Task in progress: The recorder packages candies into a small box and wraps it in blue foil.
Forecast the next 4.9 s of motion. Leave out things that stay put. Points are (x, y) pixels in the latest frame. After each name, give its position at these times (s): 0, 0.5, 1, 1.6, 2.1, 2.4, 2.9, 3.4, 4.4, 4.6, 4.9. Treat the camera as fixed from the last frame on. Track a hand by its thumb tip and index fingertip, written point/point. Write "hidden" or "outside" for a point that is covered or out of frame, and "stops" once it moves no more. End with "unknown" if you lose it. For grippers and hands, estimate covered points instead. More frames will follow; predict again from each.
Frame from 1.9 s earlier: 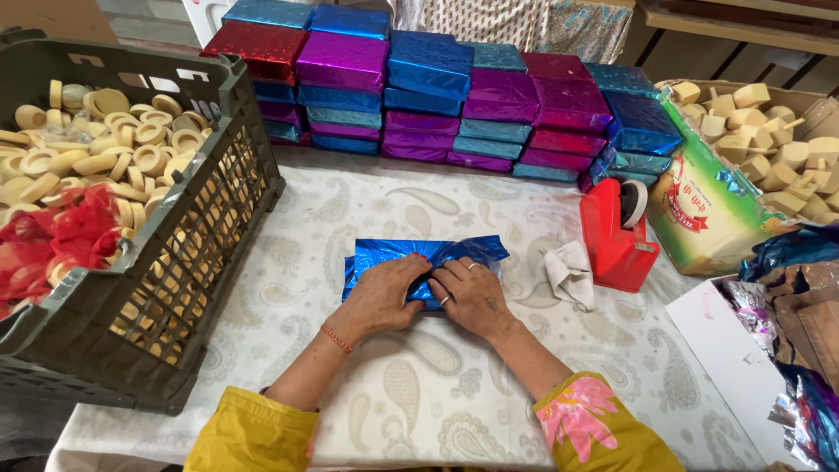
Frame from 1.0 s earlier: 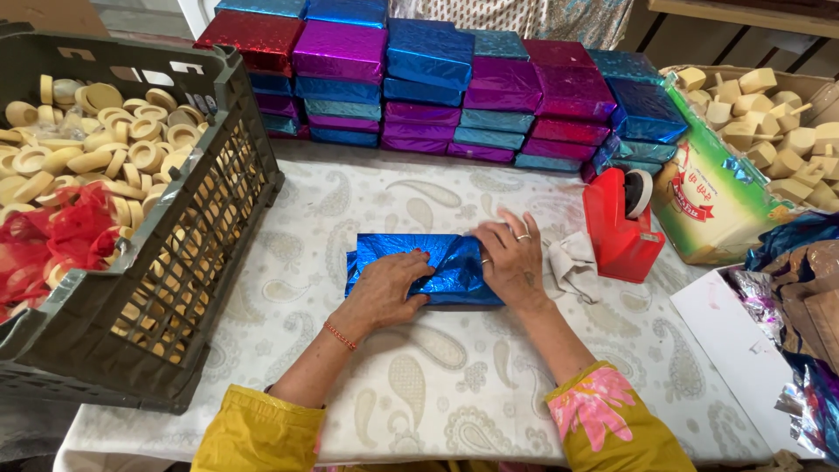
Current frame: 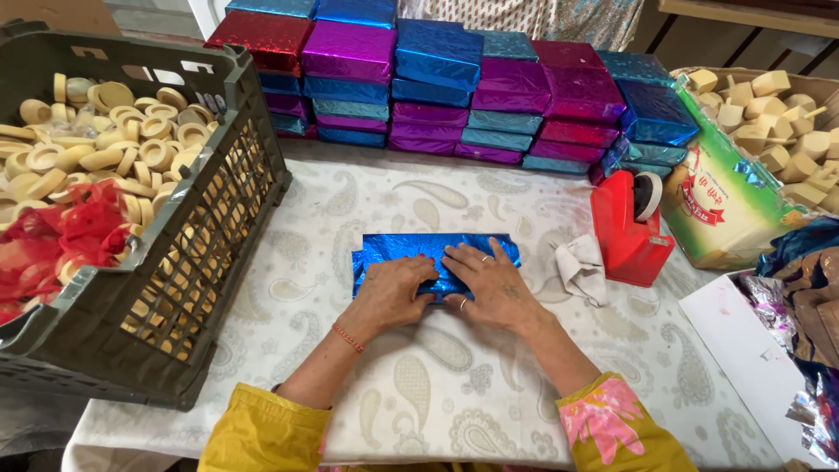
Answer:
box wrapped in blue foil: (437, 267) (438, 248) stops
left hand: (429, 302)/(433, 281) (447, 281)/(444, 259) (360, 220)/(353, 202) (431, 283)/(424, 257) (430, 291)/(431, 254) (431, 291)/(432, 255) (430, 290)/(431, 257) (431, 291)/(429, 259) (432, 280)/(429, 257) (419, 262)/(428, 238) (423, 270)/(424, 237)
right hand: (450, 300)/(446, 258) (453, 285)/(443, 250) (450, 284)/(444, 253) (449, 286)/(445, 256) (474, 256)/(473, 245) (493, 252)/(480, 230) (492, 268)/(473, 257) (443, 282)/(444, 245) (479, 251)/(477, 235) (473, 256)/(470, 235) (460, 266)/(461, 242)

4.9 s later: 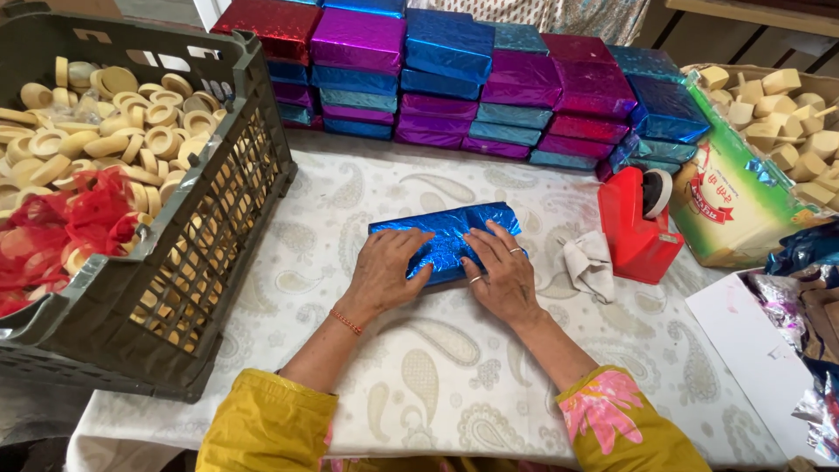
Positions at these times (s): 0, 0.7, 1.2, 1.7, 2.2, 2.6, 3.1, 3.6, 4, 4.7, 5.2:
left hand: (427, 265)/(430, 231) (432, 263)/(428, 230) (427, 240)/(422, 242) (427, 248)/(419, 250) (428, 284)/(430, 247) (429, 286)/(432, 255) (429, 284)/(430, 259) (428, 288)/(432, 260) (431, 289)/(433, 261) (430, 284)/(430, 256) (426, 284)/(432, 257)
right hand: (465, 261)/(467, 237) (460, 265)/(458, 246) (451, 274)/(443, 256) (453, 281)/(435, 256) (467, 259)/(460, 243) (485, 250)/(474, 228) (445, 282)/(449, 251) (663, 374)/(591, 331) outside (504, 305)/(496, 298) (497, 271)/(500, 256)

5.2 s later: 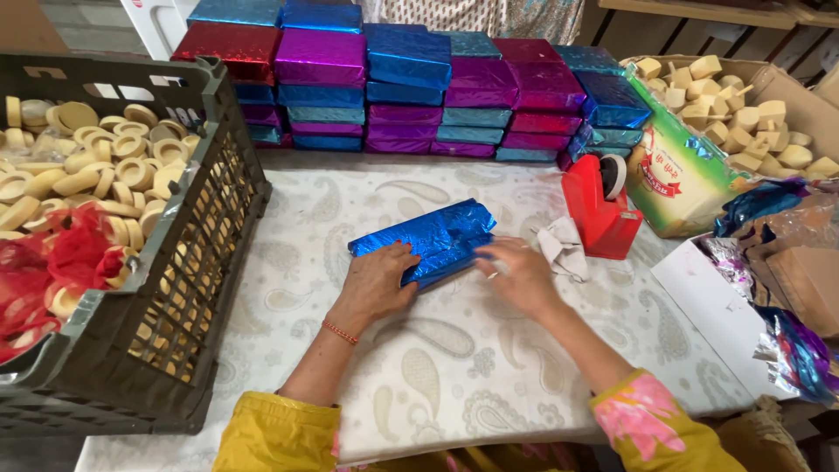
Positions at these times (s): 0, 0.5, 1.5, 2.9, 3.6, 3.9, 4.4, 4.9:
piece of clear tape: hidden hidden hidden (631, 215) (633, 223) (638, 235) (444, 253) (422, 262)
right hand: (479, 265)/(480, 251) (432, 276)/(425, 258) (638, 198)/(644, 205) (634, 219)/(640, 211) (629, 224)/(639, 221) (634, 234)/(647, 231) (442, 252)/(451, 244) (424, 259)/(430, 253)

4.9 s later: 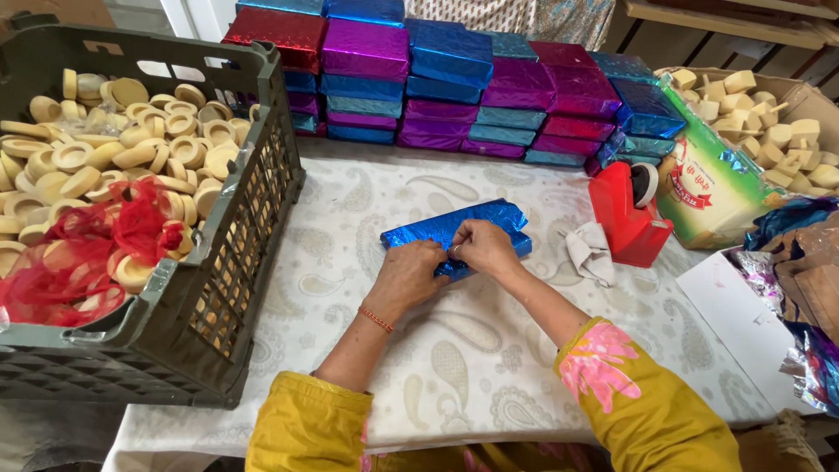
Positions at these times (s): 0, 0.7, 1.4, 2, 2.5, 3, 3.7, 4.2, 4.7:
box wrapped in blue foil: (455, 241) (456, 241) (459, 245) (465, 253) (465, 244) (487, 243) (489, 267) stops
left hand: (446, 280)/(440, 265) (447, 280)/(438, 270) (414, 221)/(404, 204) (447, 250)/(431, 242) (449, 249)/(423, 217) (466, 257)/(452, 198) (466, 270)/(462, 208) (480, 273)/(470, 216) (486, 286)/(476, 221)
right hand: (452, 253)/(458, 248) (470, 268)/(484, 268) (504, 250)/(500, 270) (500, 251)/(494, 252) (495, 262)/(496, 235) (506, 261)/(519, 222) (496, 268)/(515, 221) (490, 277)/(516, 225) (513, 293)/(528, 223)

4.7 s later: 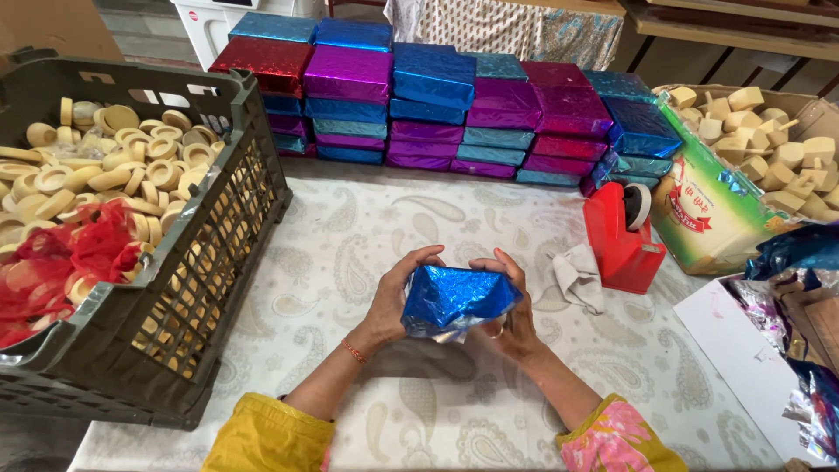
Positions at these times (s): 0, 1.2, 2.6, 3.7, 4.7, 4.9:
box wrapped in blue foil: (456, 300) (468, 314) (466, 292) (471, 282) (466, 257) (470, 256)
left hand: (451, 315)/(441, 247) (432, 330)/(452, 312) (459, 323)/(416, 243) (466, 281)/(449, 261) (461, 250)/(448, 254) (462, 249)/(450, 254)
right hand: (477, 323)/(498, 250) (456, 314)/(496, 259) (466, 311)/(488, 254) (480, 284)/(496, 251) (487, 279)/(510, 246) (492, 273)/(513, 245)

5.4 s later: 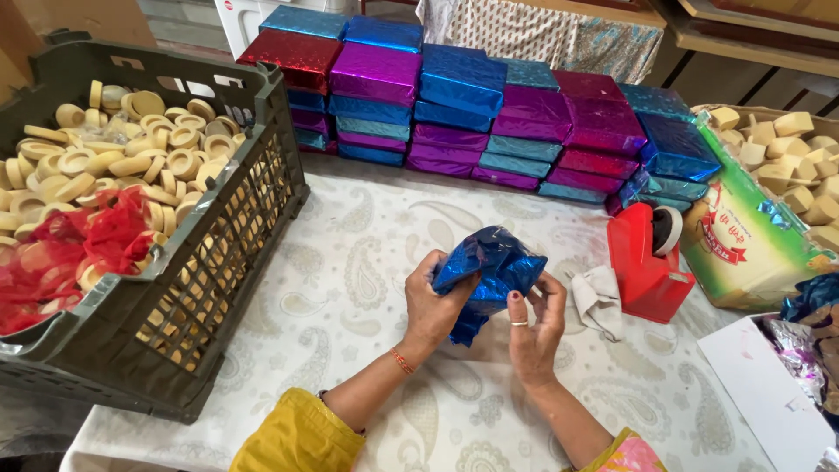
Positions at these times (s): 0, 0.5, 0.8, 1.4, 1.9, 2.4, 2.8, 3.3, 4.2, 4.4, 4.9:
box wrapped in blue foil: (482, 278) (480, 278) (480, 279) (475, 283) (477, 284) (478, 286) (481, 291) (480, 295) (481, 295) (483, 296) (486, 300)
left hand: (478, 272)/(464, 273) (477, 273)/(462, 274) (476, 278)/(460, 279) (478, 281)/(460, 280) (473, 286)/(458, 280) (485, 291)/(466, 280) (484, 296)/(473, 281) (466, 290)/(442, 266) (472, 288)/(471, 269) (477, 283)/(475, 267) (483, 249)/(480, 240)
right hand: (514, 295)/(534, 273) (516, 289)/(526, 284) (516, 290)/(528, 287) (503, 295)/(513, 289) (491, 301)/(495, 284) (501, 310)/(505, 276) (500, 295)/(500, 281) (498, 293)/(499, 291) (501, 290)/(501, 287) (499, 293)/(498, 289) (501, 297)/(499, 292)

